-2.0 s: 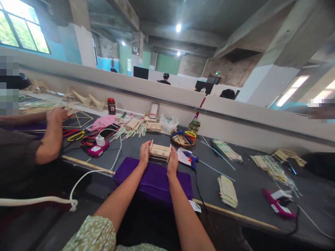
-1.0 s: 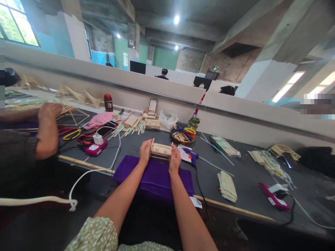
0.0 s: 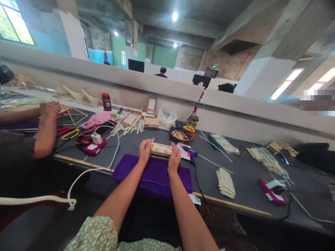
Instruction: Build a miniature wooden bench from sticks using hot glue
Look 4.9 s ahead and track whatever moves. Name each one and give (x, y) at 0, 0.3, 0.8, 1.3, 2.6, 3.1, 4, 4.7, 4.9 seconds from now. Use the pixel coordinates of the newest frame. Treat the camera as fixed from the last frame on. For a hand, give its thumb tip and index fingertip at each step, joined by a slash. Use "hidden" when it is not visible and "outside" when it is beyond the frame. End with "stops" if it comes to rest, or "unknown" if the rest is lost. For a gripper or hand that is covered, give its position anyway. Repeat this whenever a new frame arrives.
left hand: (150, 141)/(153, 142) (150, 141)/(153, 142) (150, 142)/(154, 142) (150, 142)/(154, 142) (144, 145)/(149, 145) unknown
right hand: (176, 148)/(172, 145) (176, 148)/(173, 144) (176, 149)/(173, 145) (175, 149)/(172, 144) (176, 153)/(172, 149) (178, 150)/(173, 146) (188, 149)/(185, 150) (187, 129)/(169, 122) (186, 147)/(183, 145)

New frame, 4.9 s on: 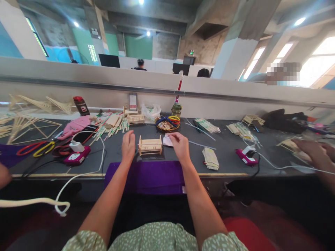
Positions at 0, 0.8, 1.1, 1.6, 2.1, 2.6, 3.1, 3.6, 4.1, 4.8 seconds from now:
blue hot glue gun: (178, 139) (178, 139) (178, 139) (178, 139) (178, 139) (178, 139) (177, 139) (184, 145) (176, 143) (176, 143)
left hand: (134, 134)/(135, 131) (139, 147)/(141, 145) (142, 147)/(141, 144) (143, 143)/(141, 140) unknown
right hand: (169, 136)/(166, 135) (164, 145)/(161, 147) (163, 146)/(160, 145) (168, 142)/(166, 139) (163, 129)/(164, 127) (173, 132)/(172, 133) (179, 147)/(178, 145) (190, 155)/(187, 155) (164, 141)/(161, 137) (166, 131)/(164, 129)

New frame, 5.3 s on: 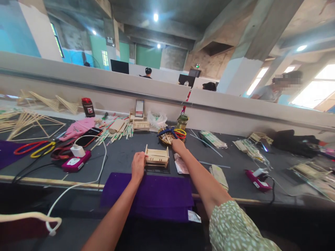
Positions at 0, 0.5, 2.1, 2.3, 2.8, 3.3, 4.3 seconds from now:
blue-handled pliers: (167, 131) hidden (197, 139) (195, 145) (188, 143) (192, 146) (192, 146)

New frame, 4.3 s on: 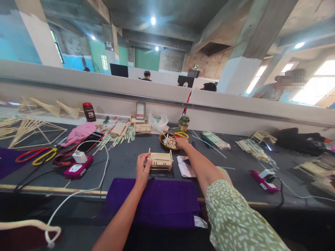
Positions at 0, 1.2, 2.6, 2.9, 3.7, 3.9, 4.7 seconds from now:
left hand: (150, 160)/(151, 155) (151, 151)/(153, 150) (151, 150)/(149, 145) (165, 157)/(167, 151) (162, 156)/(168, 150) (163, 156)/(168, 149) (163, 155)/(167, 144)

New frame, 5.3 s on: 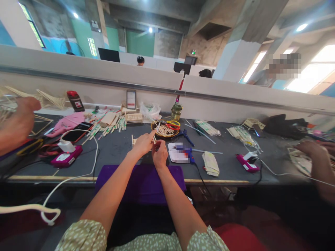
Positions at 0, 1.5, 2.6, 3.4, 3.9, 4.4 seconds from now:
thin wooden stick: (154, 139) (146, 138) (145, 135) stops
left hand: (151, 142)/(156, 131) (136, 143)/(137, 138) stops
right hand: (155, 145)/(156, 143) (160, 143)/(160, 143) (139, 139)/(138, 142) (139, 140)/(138, 142) (139, 141)/(138, 142) (161, 138)/(161, 140)

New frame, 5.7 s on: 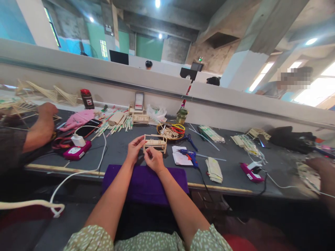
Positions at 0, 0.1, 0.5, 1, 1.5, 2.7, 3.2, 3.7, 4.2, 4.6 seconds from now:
right hand: (146, 154)/(145, 155) (147, 154)/(146, 155) (150, 153)/(149, 154) (151, 151)/(150, 152) (151, 150)/(151, 151) (151, 152)/(150, 152) (152, 151)/(151, 152) (153, 149)/(152, 150) (149, 141)/(148, 144) (148, 142)/(148, 143)

